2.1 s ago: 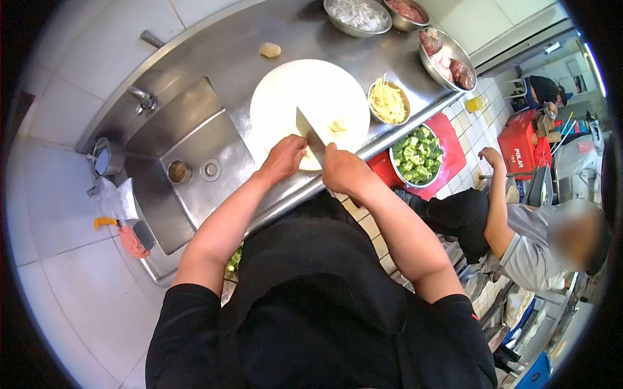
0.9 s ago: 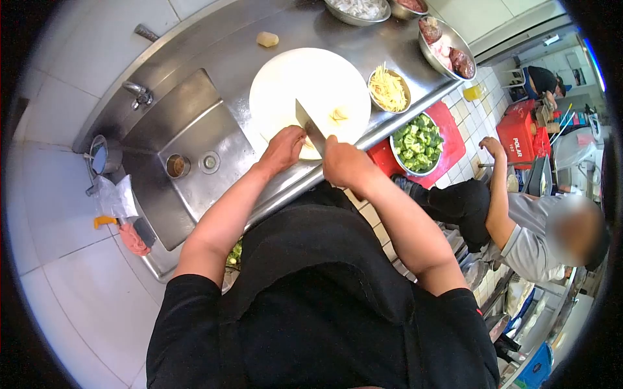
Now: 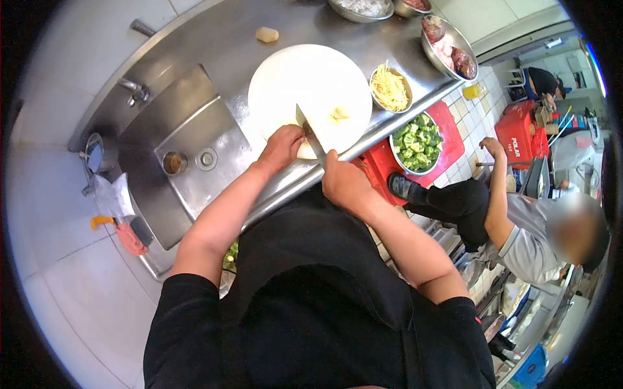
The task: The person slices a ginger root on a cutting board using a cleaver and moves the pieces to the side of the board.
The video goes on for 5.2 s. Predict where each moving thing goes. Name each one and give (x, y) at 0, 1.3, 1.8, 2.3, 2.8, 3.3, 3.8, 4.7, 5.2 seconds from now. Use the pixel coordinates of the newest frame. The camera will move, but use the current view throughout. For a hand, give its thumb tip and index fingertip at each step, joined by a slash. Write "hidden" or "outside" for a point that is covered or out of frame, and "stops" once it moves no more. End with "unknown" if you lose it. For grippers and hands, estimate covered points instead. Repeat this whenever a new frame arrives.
steel cleaver: (311, 136) (314, 144) (311, 142) (330, 143) (321, 156) (335, 158) (342, 163) (367, 179) (372, 182)
pile of thin ginger strips: (305, 144) (304, 146) (301, 144) (311, 134) (314, 137) (332, 127) stops
stack of ginger slices: (339, 115) (339, 115) (339, 115) (339, 115) (339, 115) (339, 115) (341, 114) (337, 121) (324, 111)
left hand: (302, 137)/(302, 133) (299, 139)/(301, 136) (297, 137)/(299, 134) (277, 114)/(272, 112) (318, 131)/(306, 131) (329, 146)/(328, 115) (339, 124)/(352, 103) (333, 110)/(355, 113) (323, 114)/(333, 101)
right hand: (331, 170)/(336, 161) (335, 177)/(339, 170) (333, 174)/(336, 168) (347, 164)/(353, 156) (342, 175)/(350, 162) (353, 179)/(364, 168) (372, 190)/(383, 181) (384, 209)/(396, 208) (386, 210)/(397, 210)

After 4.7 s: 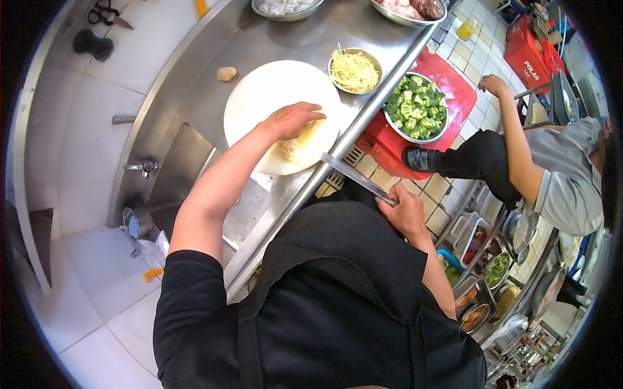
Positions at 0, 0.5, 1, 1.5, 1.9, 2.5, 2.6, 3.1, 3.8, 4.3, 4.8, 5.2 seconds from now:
steel cleaver: (352, 174) (359, 176) (358, 172) (358, 171) (357, 170) (303, 170) (297, 163) (318, 134) (310, 146) stops
pile of thin ginger strips: (291, 150) (291, 150) (291, 150) (291, 150) (291, 150) (291, 150) (277, 145) (303, 125) (307, 121) stops
stack of ginger slices: (311, 126) (297, 122) (305, 122) (304, 122) (293, 118) (258, 142) (257, 143) (294, 145) stops
left hand: (298, 120)/(322, 113) (293, 127)/(298, 110) (303, 128)/(308, 109) (298, 132)/(302, 114) (296, 129)/(288, 115) (259, 153)/(252, 136) (259, 155)/(253, 136) (288, 157)/(288, 136) (289, 160)/(285, 135) (288, 156)/(281, 136) (293, 158)/(282, 137) (294, 156)/(287, 136)
right hand: (379, 199)/(393, 194) (384, 199)/(397, 195) (384, 193)/(397, 190) (382, 193)/(396, 189) (381, 196)/(394, 192) (332, 181)/(332, 177) (327, 175)/(327, 170) (342, 150)/(344, 142) (336, 164)/(337, 159) (336, 163)/(336, 157) stops

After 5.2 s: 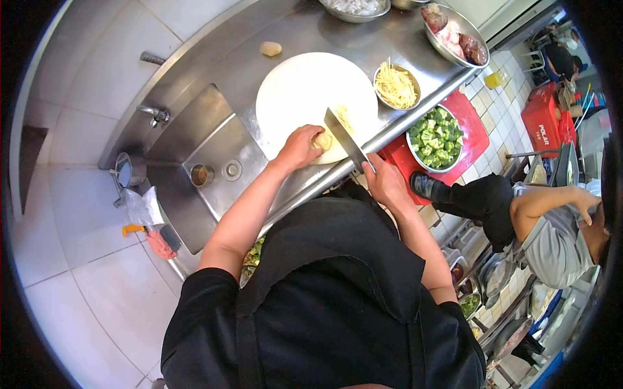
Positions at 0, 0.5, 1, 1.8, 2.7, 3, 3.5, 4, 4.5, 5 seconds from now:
steel cleaver: (346, 139) (343, 141) (344, 141) (334, 138) (328, 137) (328, 133) (325, 131) (323, 123) (322, 131) (320, 128)
right hand: (366, 161)/(368, 156) (366, 165)/(366, 159) (366, 167)/(367, 161) (356, 169)/(359, 160) (348, 165)/(352, 160) (348, 163)/(352, 157) (346, 161)/(351, 155) (341, 147)/(347, 140) (340, 165)/(345, 158) (339, 159)/(343, 153)

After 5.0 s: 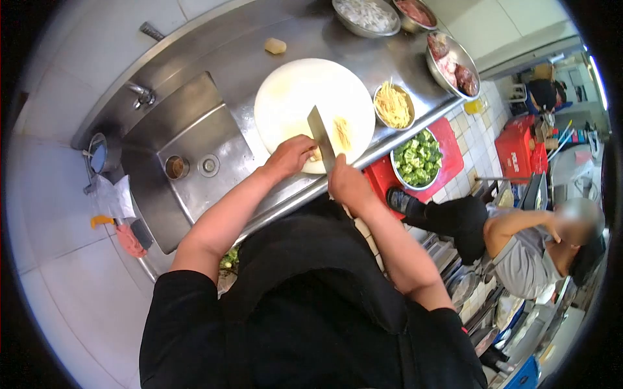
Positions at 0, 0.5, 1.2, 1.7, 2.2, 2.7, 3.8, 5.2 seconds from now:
steel cleaver: (321, 137) (320, 140) (328, 157) (324, 143) (326, 152) (325, 143) (322, 153) (325, 151)
right hand: (336, 171)/(341, 165) (336, 172)/(340, 168) (344, 190)/(350, 186) (340, 177)/(344, 174) (340, 187)/(345, 184) (342, 177)/(345, 175) (341, 187)/(341, 183) (342, 184)/(346, 182)

